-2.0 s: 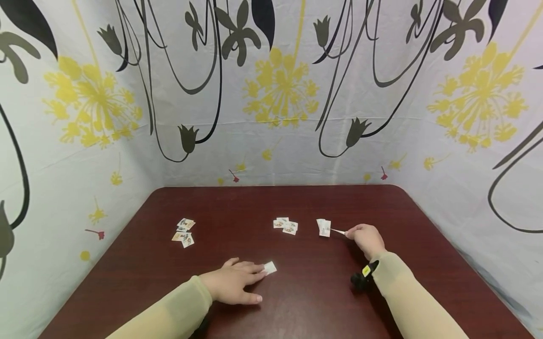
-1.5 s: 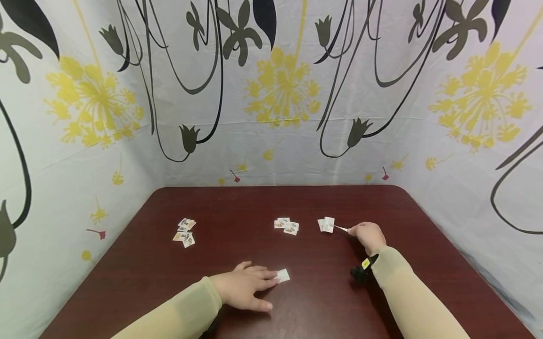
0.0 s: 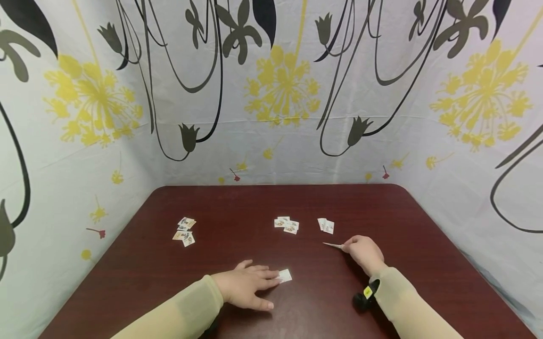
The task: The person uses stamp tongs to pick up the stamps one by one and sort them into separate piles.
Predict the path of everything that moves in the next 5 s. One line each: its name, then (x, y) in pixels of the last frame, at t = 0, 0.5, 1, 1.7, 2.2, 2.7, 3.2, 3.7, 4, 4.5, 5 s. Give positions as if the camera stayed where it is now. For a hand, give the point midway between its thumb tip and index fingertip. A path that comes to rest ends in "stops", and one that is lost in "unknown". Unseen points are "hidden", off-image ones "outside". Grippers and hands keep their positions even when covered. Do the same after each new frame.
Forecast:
metal stamp tongs: (335, 246) (313, 260) (301, 266) (299, 265) (297, 261) (294, 259) (294, 259) (295, 264) stops
pale white stamp: (284, 276) (283, 273) (281, 268) stops
right hand: (347, 248) (325, 262) (313, 268) (312, 266) (309, 263) (307, 261) (306, 261) (308, 266) stops

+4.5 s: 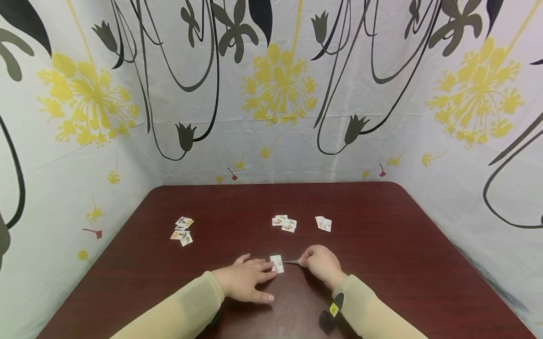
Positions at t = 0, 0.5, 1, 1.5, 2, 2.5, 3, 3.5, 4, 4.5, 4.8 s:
metal stamp tongs: (293, 262) (292, 263) (291, 264) (291, 264) (292, 264) (308, 251) (332, 236) (340, 233) stops
pale white stamp: (276, 264) (276, 263) (276, 263) (276, 263) (277, 263) (292, 248) (317, 229) (327, 225) stops
white stamp with red picture: (186, 239) (186, 239) (186, 239) (186, 239) (186, 239) (186, 239) (187, 238) (189, 237) (199, 242) (214, 245) (229, 248)
orange stamp with dark figure: (177, 234) (177, 234) (177, 234) (177, 234) (177, 234) (177, 234) (177, 234) (180, 235) (189, 240) (203, 243) (217, 245)
right hand: (305, 263) (305, 265) (305, 266) (305, 265) (306, 265) (321, 253) (343, 240) (353, 238) stops

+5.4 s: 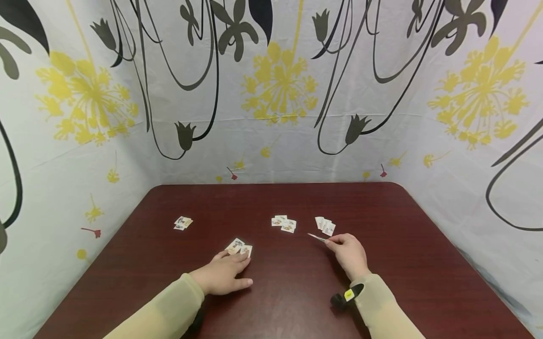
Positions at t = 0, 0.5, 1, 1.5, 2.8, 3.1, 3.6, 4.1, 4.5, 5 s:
metal stamp tongs: (319, 238) (304, 246) (296, 256) stops
white stamp with red picture: (246, 251) (259, 255) (267, 258) (276, 260) (281, 262) stops
orange stamp with dark figure: (235, 247) (249, 248) (256, 251) (264, 253) (259, 249) (245, 244) stops
left hand: (256, 272) (267, 275) unknown
right hand: (332, 242) (318, 250) (310, 258) stops

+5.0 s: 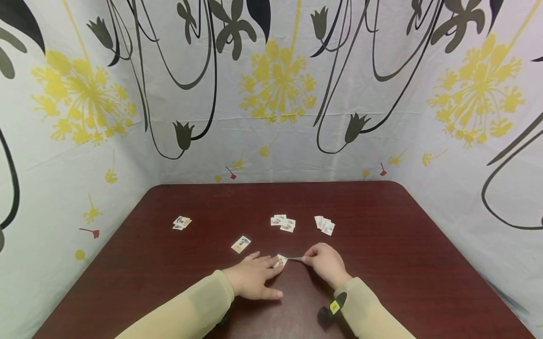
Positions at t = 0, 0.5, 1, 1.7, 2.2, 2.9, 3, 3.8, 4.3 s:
white stamp with red picture: (280, 261) (280, 261) (278, 261) (278, 261) (278, 261) (278, 261) (278, 261) (277, 262) (279, 249)

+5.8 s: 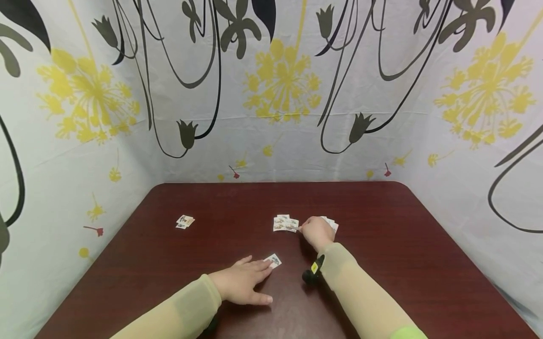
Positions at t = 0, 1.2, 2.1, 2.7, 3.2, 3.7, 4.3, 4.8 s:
metal stamp tongs: (296, 229) (290, 254) (287, 256) (291, 259) (291, 260) (291, 259) (293, 263) (293, 264)
right hand: (306, 230) (304, 255) (300, 257) (305, 260) (304, 260) (303, 260) (306, 264) (307, 265)

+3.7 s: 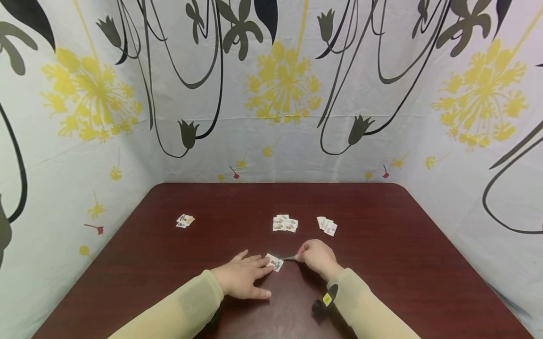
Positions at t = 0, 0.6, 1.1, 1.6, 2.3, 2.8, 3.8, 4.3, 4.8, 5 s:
metal stamp tongs: (290, 258) (292, 262) (293, 263) (292, 262) (293, 262) (295, 261) (340, 247) (363, 237) (369, 235) (369, 233)
orange stamp with dark figure: (274, 263) (275, 264) (275, 264) (276, 265) (278, 264) (281, 262) (326, 246) (350, 234) (355, 232) (355, 230)
left hand: (278, 281) (280, 283) (280, 285) (281, 284) (284, 285) (272, 274) (206, 235) (204, 234) (205, 242) (206, 246)
right hand: (302, 259) (306, 263) (306, 264) (306, 263) (306, 263) (308, 262) (353, 249) (377, 242) (383, 238) (383, 237)

